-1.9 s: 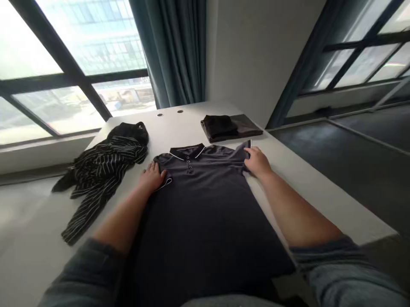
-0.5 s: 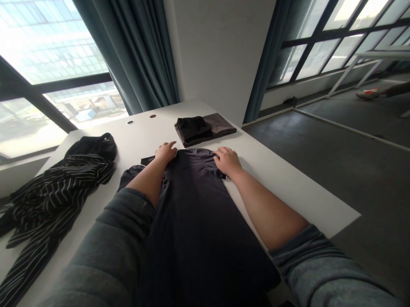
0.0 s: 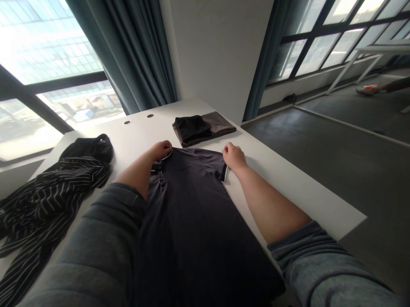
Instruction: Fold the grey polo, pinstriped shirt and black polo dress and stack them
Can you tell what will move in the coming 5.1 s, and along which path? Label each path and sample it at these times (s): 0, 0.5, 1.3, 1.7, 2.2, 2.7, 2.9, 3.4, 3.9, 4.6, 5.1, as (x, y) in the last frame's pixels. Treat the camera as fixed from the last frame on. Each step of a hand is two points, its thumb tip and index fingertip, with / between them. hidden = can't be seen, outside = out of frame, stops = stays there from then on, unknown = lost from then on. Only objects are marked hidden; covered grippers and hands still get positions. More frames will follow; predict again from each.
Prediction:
dark grey polo shirt: (195, 222) (195, 222) (195, 225) (194, 227) (194, 229) (193, 228) (194, 229) (189, 235) (175, 239) (176, 252) (172, 259)
left hand: (172, 149)/(172, 148) (170, 148)/(170, 148) (182, 155)/(180, 153) (183, 158)/(180, 150) (182, 158)/(181, 150) (189, 154)/(188, 151) (196, 162)/(195, 153) (166, 180)/(164, 167) (108, 283)/(110, 255) outside/(100, 295) outside
right hand: (224, 151)/(224, 150) (228, 146)/(229, 148) (221, 159)/(223, 149) (228, 155)/(226, 141) (201, 165)/(188, 155) (200, 179)/(195, 179) (204, 183)/(204, 182) (202, 185)/(208, 183) (214, 197)/(210, 191) (248, 248)/(234, 224) (250, 252)/(239, 234)

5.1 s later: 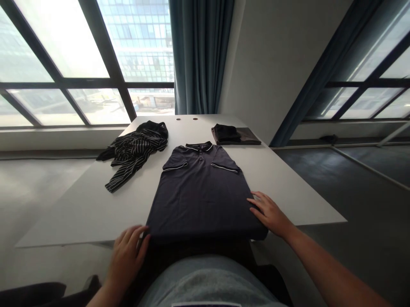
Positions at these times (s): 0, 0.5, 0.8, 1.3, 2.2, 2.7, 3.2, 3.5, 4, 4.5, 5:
dark grey polo shirt: (204, 192) (196, 196) (190, 195) (191, 199) (192, 197) (201, 195) (212, 193) (213, 192) (204, 192) (201, 191) (205, 189)
right hand: (251, 207)/(246, 200) (186, 162)/(183, 163) (172, 163)/(164, 163) (174, 164)/(171, 163) (172, 160)/(170, 161) (182, 155)/(180, 156) (196, 158)/(193, 159) (198, 161)/(195, 162) (180, 147)/(181, 142) (185, 147)/(184, 145) (191, 140)/(194, 139)

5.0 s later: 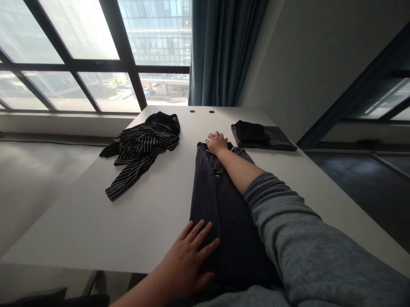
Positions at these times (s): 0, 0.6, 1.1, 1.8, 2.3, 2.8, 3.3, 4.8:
dark grey polo shirt: (224, 209) (238, 217) (238, 220) (242, 222) (231, 217) (224, 213) (224, 214) (228, 222)
left hand: (208, 279)/(221, 240) (228, 185)/(224, 186) (246, 160)/(254, 161) (243, 152)/(246, 153) (234, 146)/(237, 147) (223, 152)/(226, 155) (213, 167)/(214, 158) (194, 288)/(203, 284)
right hand: (208, 140)/(211, 138) (300, 239)/(313, 258) (286, 291)/(274, 280) outside outside outside (252, 253)/(246, 222) (274, 286)/(254, 277)

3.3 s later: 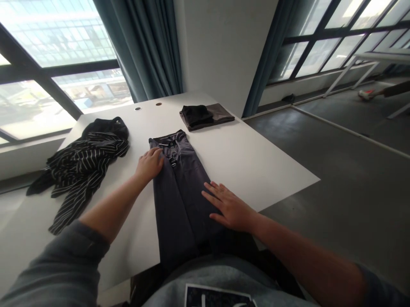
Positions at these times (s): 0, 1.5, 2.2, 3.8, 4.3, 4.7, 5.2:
left hand: (164, 158)/(165, 149) (168, 267)/(177, 259) (165, 269)/(173, 265) (152, 147)/(146, 144) unknown
right hand: (210, 214)/(200, 193) (230, 229)/(216, 231) (238, 230)/(217, 230) (180, 141)/(182, 135) (179, 134)/(179, 132) (175, 132)/(177, 129) (180, 133)/(182, 131)

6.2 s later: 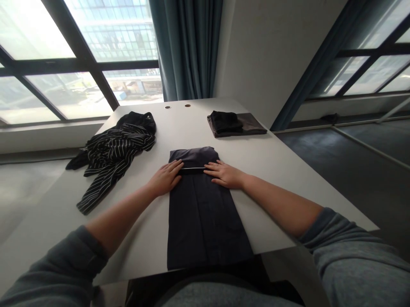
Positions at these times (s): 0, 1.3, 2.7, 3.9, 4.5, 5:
dark grey polo shirt: (202, 205) (199, 184) (198, 178) (198, 176) (201, 190) (199, 190)
left hand: (179, 177)/(183, 165) (170, 194)/(169, 197) (180, 157)/(182, 150) (181, 163)/(179, 158) (165, 194)/(175, 197) (191, 206)/(194, 190)
right hand: (212, 179)/(203, 171) (222, 183)/(221, 185) (217, 203)/(216, 205) (211, 159)/(210, 148) (225, 184)/(221, 187) (215, 198)/(207, 187)

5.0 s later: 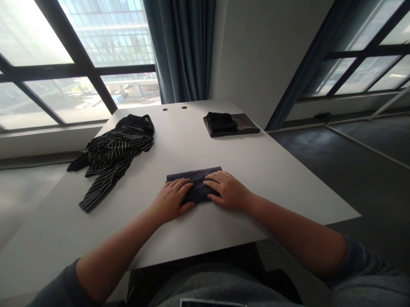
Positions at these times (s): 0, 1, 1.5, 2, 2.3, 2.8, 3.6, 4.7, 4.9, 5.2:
dark grey polo shirt: (196, 186) (195, 185) (195, 185) (196, 185) (195, 188) (194, 190) (203, 131) (219, 119) stops
left hand: (188, 201)/(192, 187) (187, 196)/(190, 185) (182, 187)/(176, 174) (175, 185)/(170, 170) (173, 185)/(172, 180) (171, 188)/(172, 181) (170, 183)/(170, 176) (172, 187)/(175, 179) stops
right hand: (211, 193)/(204, 183) (209, 194)/(201, 182) (207, 183)/(204, 170) (214, 177)/(213, 160) (214, 178)/(214, 158) (213, 177)/(213, 173) (208, 117)/(207, 111) (229, 126)/(236, 122) (227, 132)/(237, 126) (206, 163)/(204, 155)

